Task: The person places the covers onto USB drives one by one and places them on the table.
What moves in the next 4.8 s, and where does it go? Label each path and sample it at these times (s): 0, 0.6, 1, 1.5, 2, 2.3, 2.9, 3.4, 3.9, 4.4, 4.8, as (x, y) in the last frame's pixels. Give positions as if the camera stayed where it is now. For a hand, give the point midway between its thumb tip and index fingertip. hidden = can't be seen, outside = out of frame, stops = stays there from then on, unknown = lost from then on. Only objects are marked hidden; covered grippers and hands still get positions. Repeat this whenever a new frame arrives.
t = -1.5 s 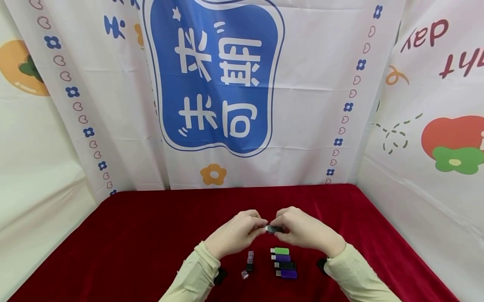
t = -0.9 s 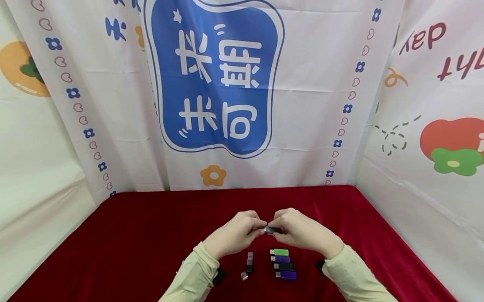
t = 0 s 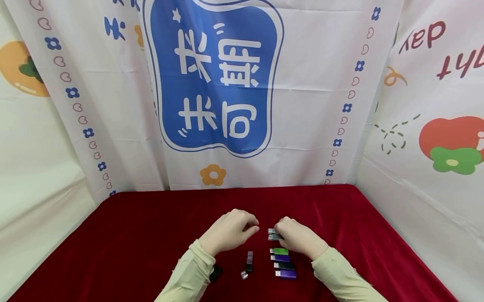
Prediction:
green USB drive: (280, 251) (280, 251) (280, 251) (280, 251) (279, 251) (279, 251) (278, 251) (278, 245) (281, 226) stops
left hand: (252, 229) (253, 231) (253, 233) (253, 233) (253, 234) (252, 234) (252, 235) (249, 240) (241, 248) (244, 251) (246, 251)
right hand: (273, 237) (275, 238) (275, 247) (279, 248) (279, 247) (277, 248) (277, 249) (275, 247) (274, 231) stops

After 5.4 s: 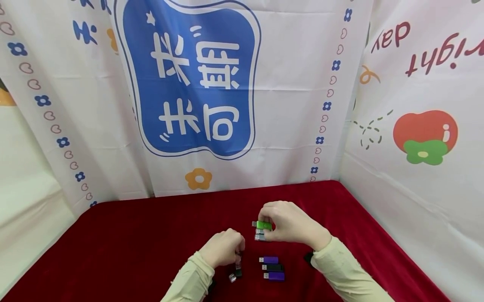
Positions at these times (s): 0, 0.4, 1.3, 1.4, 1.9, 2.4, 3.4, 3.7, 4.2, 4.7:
clear USB cap: (238, 256) (238, 256) (238, 239) (237, 237) (237, 227) (238, 216) (244, 220) (244, 221) stops
left hand: (233, 255) (233, 256) (230, 252) (232, 248) (231, 231) (235, 218) (240, 221) (240, 222) (242, 223) (244, 225)

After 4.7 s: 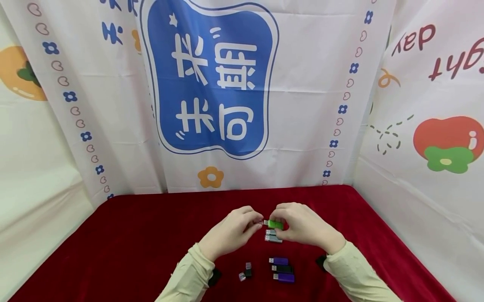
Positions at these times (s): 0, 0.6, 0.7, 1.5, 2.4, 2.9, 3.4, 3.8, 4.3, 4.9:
green USB drive: (275, 224) (273, 226) (273, 226) (272, 227) (272, 227) (270, 227) (271, 228) (273, 236) (273, 242) (274, 245)
clear USB cap: (260, 221) (263, 224) (263, 225) (263, 225) (263, 226) (262, 226) (263, 227) (267, 235) (267, 241) (268, 244)
left hand: (256, 224) (257, 226) (258, 227) (255, 227) (255, 229) (255, 230) (257, 230) (252, 230) (247, 229) (248, 232)
right hand: (267, 229) (266, 230) (265, 230) (265, 230) (263, 229) (261, 230) (261, 231) (267, 239) (270, 243) (270, 243)

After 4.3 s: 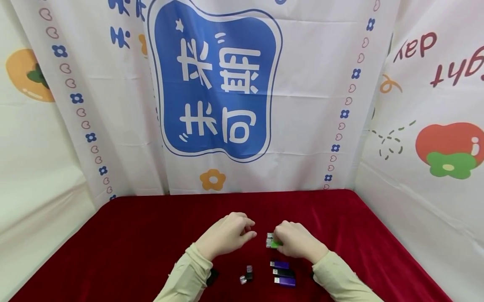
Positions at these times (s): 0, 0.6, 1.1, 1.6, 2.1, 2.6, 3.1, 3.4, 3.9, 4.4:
purple USB drive: (280, 264) (280, 264) (280, 264) (280, 264) (279, 263) (279, 264) (279, 256) (279, 246) (279, 243) (279, 242)
left hand: (249, 231) (250, 234) (250, 236) (250, 238) (251, 239) (251, 241) (248, 246) (244, 257) (240, 265) (240, 267)
right hand: (272, 246) (272, 246) (274, 258) (275, 263) (276, 263) (275, 264) (275, 257) (276, 250) (274, 246) (275, 246)

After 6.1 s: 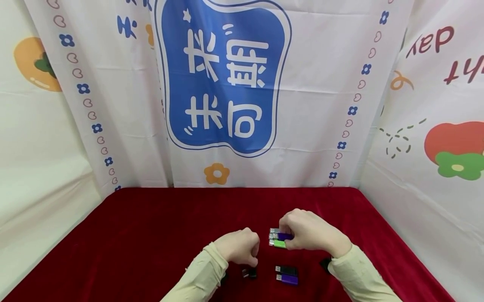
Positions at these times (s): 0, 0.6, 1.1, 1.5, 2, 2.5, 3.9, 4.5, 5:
purple USB drive: (284, 237) (285, 230) (287, 224) (287, 223) (287, 223) (284, 224) (283, 227) (281, 227) (279, 226)
clear USB cap: hidden (262, 221) (267, 216) (270, 217) (272, 220) (274, 224) (274, 226) (272, 225) (270, 224)
left hand: (246, 259) (257, 224) (263, 217) (265, 221) (266, 222) (268, 225) stops
right hand: (279, 240) (280, 234) (282, 229) (281, 227) (280, 227) (279, 229) (275, 233) (274, 232) (269, 231)

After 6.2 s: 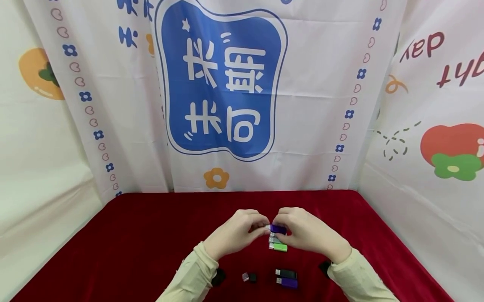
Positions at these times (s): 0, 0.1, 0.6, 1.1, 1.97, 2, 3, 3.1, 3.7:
purple USB drive: (277, 229) (277, 229) (281, 237) (277, 250) (273, 253) stops
clear USB cap: (268, 227) (268, 227) (274, 236) (271, 250) stops
left hand: (264, 230) (264, 229) (259, 231) (257, 231) (255, 237) (255, 237) (253, 239) stops
right hand: (266, 235) (268, 234) (275, 241) (274, 251) (280, 267) stops

